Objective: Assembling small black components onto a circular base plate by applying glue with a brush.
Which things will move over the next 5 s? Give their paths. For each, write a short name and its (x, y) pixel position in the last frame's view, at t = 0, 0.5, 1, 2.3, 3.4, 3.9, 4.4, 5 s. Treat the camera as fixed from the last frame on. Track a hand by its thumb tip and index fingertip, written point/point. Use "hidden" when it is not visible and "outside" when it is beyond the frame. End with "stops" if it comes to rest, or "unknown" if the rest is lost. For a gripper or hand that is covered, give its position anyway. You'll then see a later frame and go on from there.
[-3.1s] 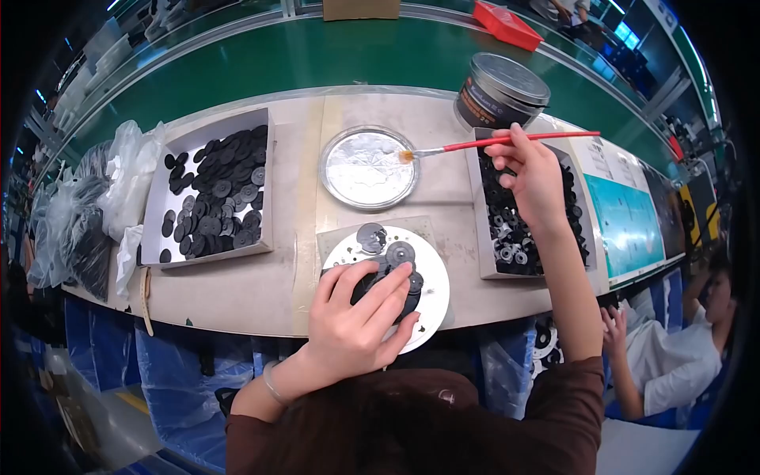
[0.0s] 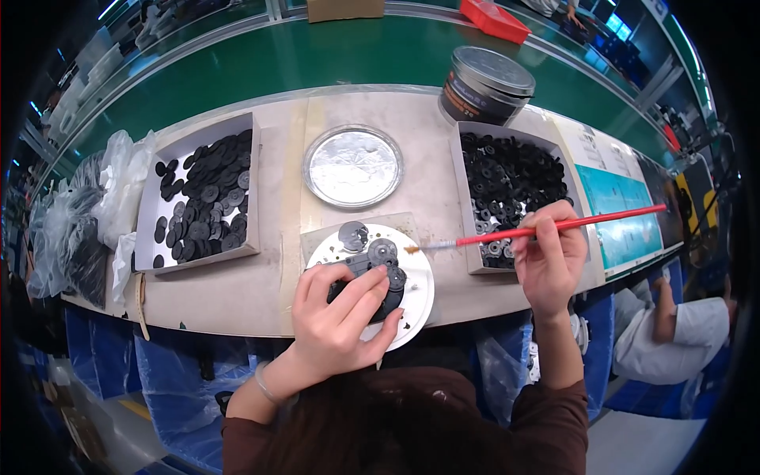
red-handled brush: (534, 230) (450, 166) (444, 177) stops
white round base plate with black parts: (370, 286) (376, 281) (343, 117) (209, 78) stops
white round base plate with black parts: hidden hidden hidden hidden (571, 338) (390, 269) (378, 274) (373, 283)
left hand: (387, 310)/(380, 283) (385, 315)/(373, 290) (335, 119)/(318, 113) (318, 229)/(310, 235) (351, 283)/(337, 293) (399, 316)/(372, 285) (411, 297)/(381, 281) (414, 297)/(383, 287)
right hand: (538, 219)/(526, 224) (521, 164)/(505, 160) (564, 205)/(554, 192) (608, 302)/(596, 305) (600, 321)/(590, 322) (445, 282)/(428, 248) (432, 259)/(426, 224) (411, 219)/(394, 198)

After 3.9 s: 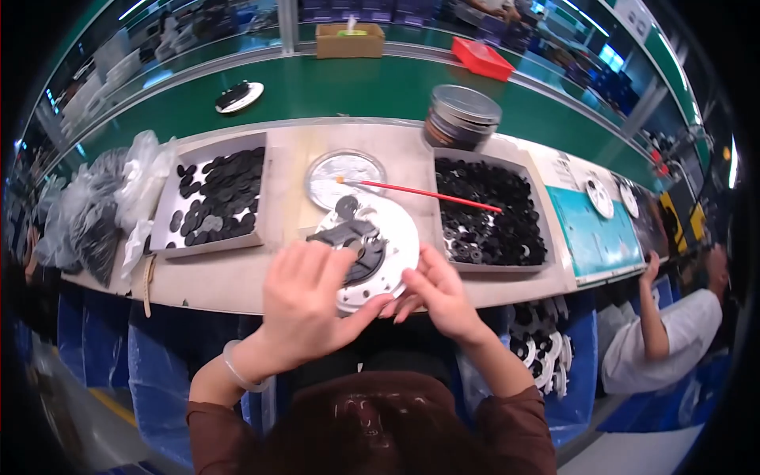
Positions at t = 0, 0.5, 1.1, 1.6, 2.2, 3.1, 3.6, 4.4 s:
white round base plate with black parts: (366, 253) (358, 266) (354, 273) stops
large black gear disc: hidden hidden hidden (250, 213) (289, 221) (366, 238) (361, 242) (360, 241)
left hand: (371, 290)/(349, 257) (385, 285)/(360, 271) (388, 286)/(362, 277) (392, 287)/(372, 272) (394, 293)/(372, 272) (375, 290)/(367, 251) (368, 289)/(358, 255) (368, 288)/(361, 251)
right hand: (411, 267)/(400, 244) (404, 256)/(400, 228) (385, 219)/(372, 203) (261, 217)/(249, 215) (248, 201)/(254, 193) (373, 236)/(383, 255) (366, 233)/(375, 249) (526, 206)/(530, 212)

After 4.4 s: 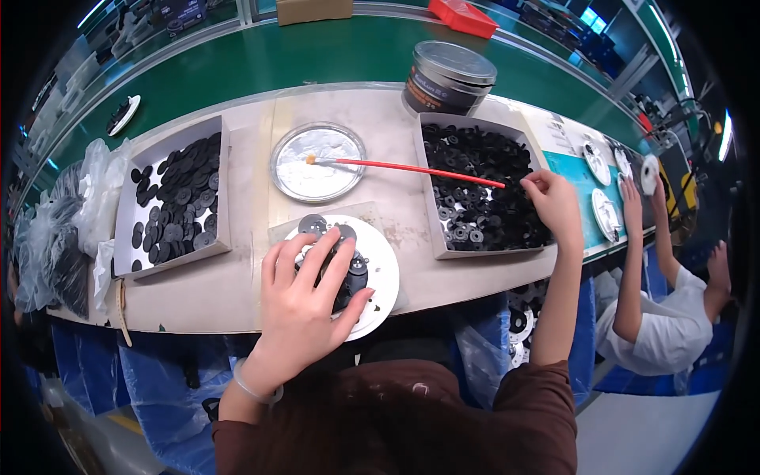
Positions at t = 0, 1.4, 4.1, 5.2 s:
small black gear: hidden (530, 144) (357, 260) (361, 262)
left hand: (358, 290)/(346, 249) (359, 291)/(347, 252) (365, 293)/(338, 280) (358, 295)/(355, 263)
right hand: (527, 178)/(531, 183) (537, 143)/(530, 138) (363, 252)/(357, 250) (445, 219)/(450, 210)

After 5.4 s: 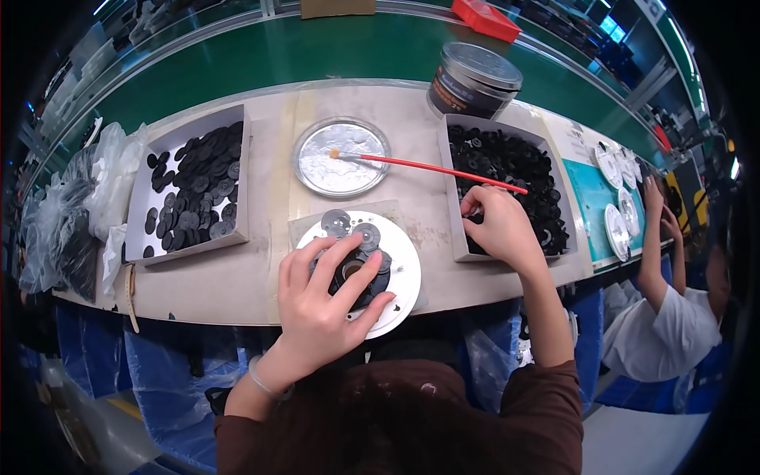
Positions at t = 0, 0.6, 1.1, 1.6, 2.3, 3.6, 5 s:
red-handled brush: (429, 167) (429, 167) (429, 167) (429, 167) (437, 135) (460, 133) (469, 140)
small black gear: (475, 217) (456, 215) (378, 249) (374, 248) hidden hidden hidden
right hand: (467, 220)/(470, 210) (456, 221)/(465, 218) (384, 247)/(397, 254) (379, 248)/(407, 256) (497, 140)/(497, 125) (421, 134)/(416, 131) (430, 139)/(422, 135)

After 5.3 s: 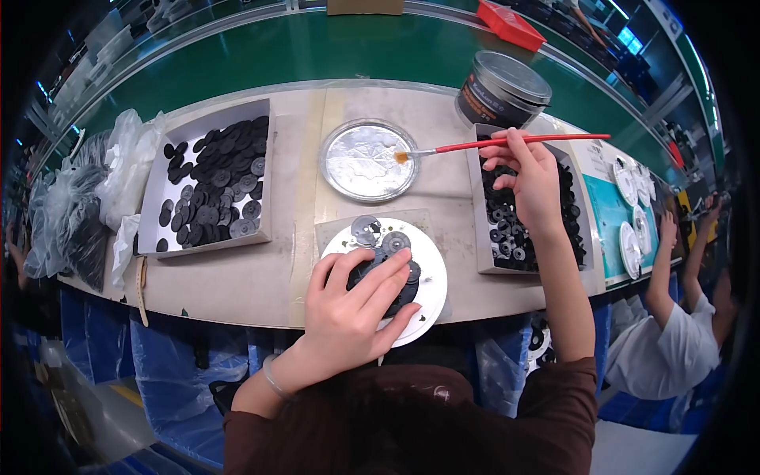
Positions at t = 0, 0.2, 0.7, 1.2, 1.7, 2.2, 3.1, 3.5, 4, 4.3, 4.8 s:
red-handled brush: (503, 141) (503, 156) (555, 283) (546, 268) (562, 253) (540, 235) (459, 175) (453, 177) stops
white round base plate with black parts: (383, 281) (382, 281) (375, 285) (374, 287) (373, 290) (372, 289) (401, 273) (355, 115) (294, 73) (271, 61) (231, 66)
right hand: (512, 126)/(493, 134) (525, 139)/(507, 147) (548, 280)/(538, 273) (526, 266)/(517, 258) (548, 252)/(537, 252) (548, 222)/(537, 232) (561, 195)/(548, 191) (585, 229)/(576, 222) (618, 281)/(611, 279) (606, 294)/(599, 293) (533, 345)/(536, 352)

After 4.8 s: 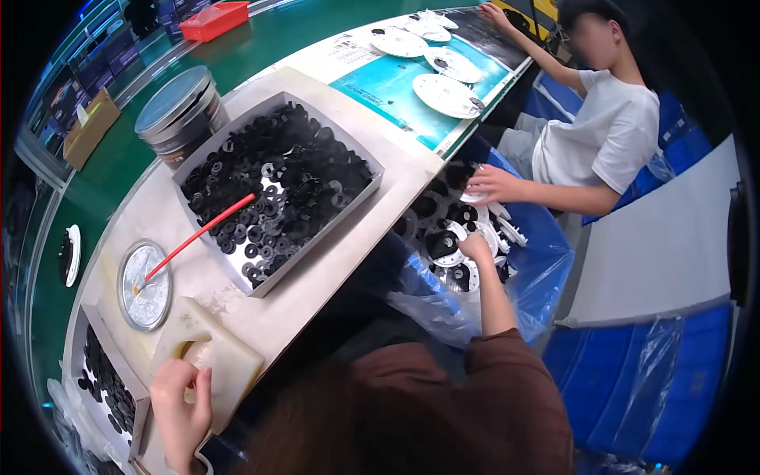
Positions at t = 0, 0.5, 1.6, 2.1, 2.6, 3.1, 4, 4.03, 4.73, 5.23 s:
white round base plate with black parts: (449, 243) (446, 241) (198, 353) (211, 357) (219, 357) (217, 360) (216, 362) stops
large black gear disc: hidden hidden hidden hidden hidden hidden (123, 340) (139, 335) (188, 338) (187, 342)
left hand: (201, 372)/(198, 380) (217, 375)/(210, 386) (172, 403)/(147, 405) (232, 370)/(208, 376) (237, 364)/(215, 372) (233, 358)/(212, 360) (245, 364)/(219, 369) (244, 365)/(216, 370) (234, 371)/(191, 352) (229, 372)/(194, 357)
right hand: (458, 242)/(469, 244) (456, 239)/(458, 241) (216, 321)/(212, 321) (203, 323)/(185, 309) (206, 314)/(185, 311) (120, 360)/(112, 359) (113, 328)/(128, 325) (129, 326)/(144, 324) (182, 330)/(199, 321) (300, 121)/(302, 121)

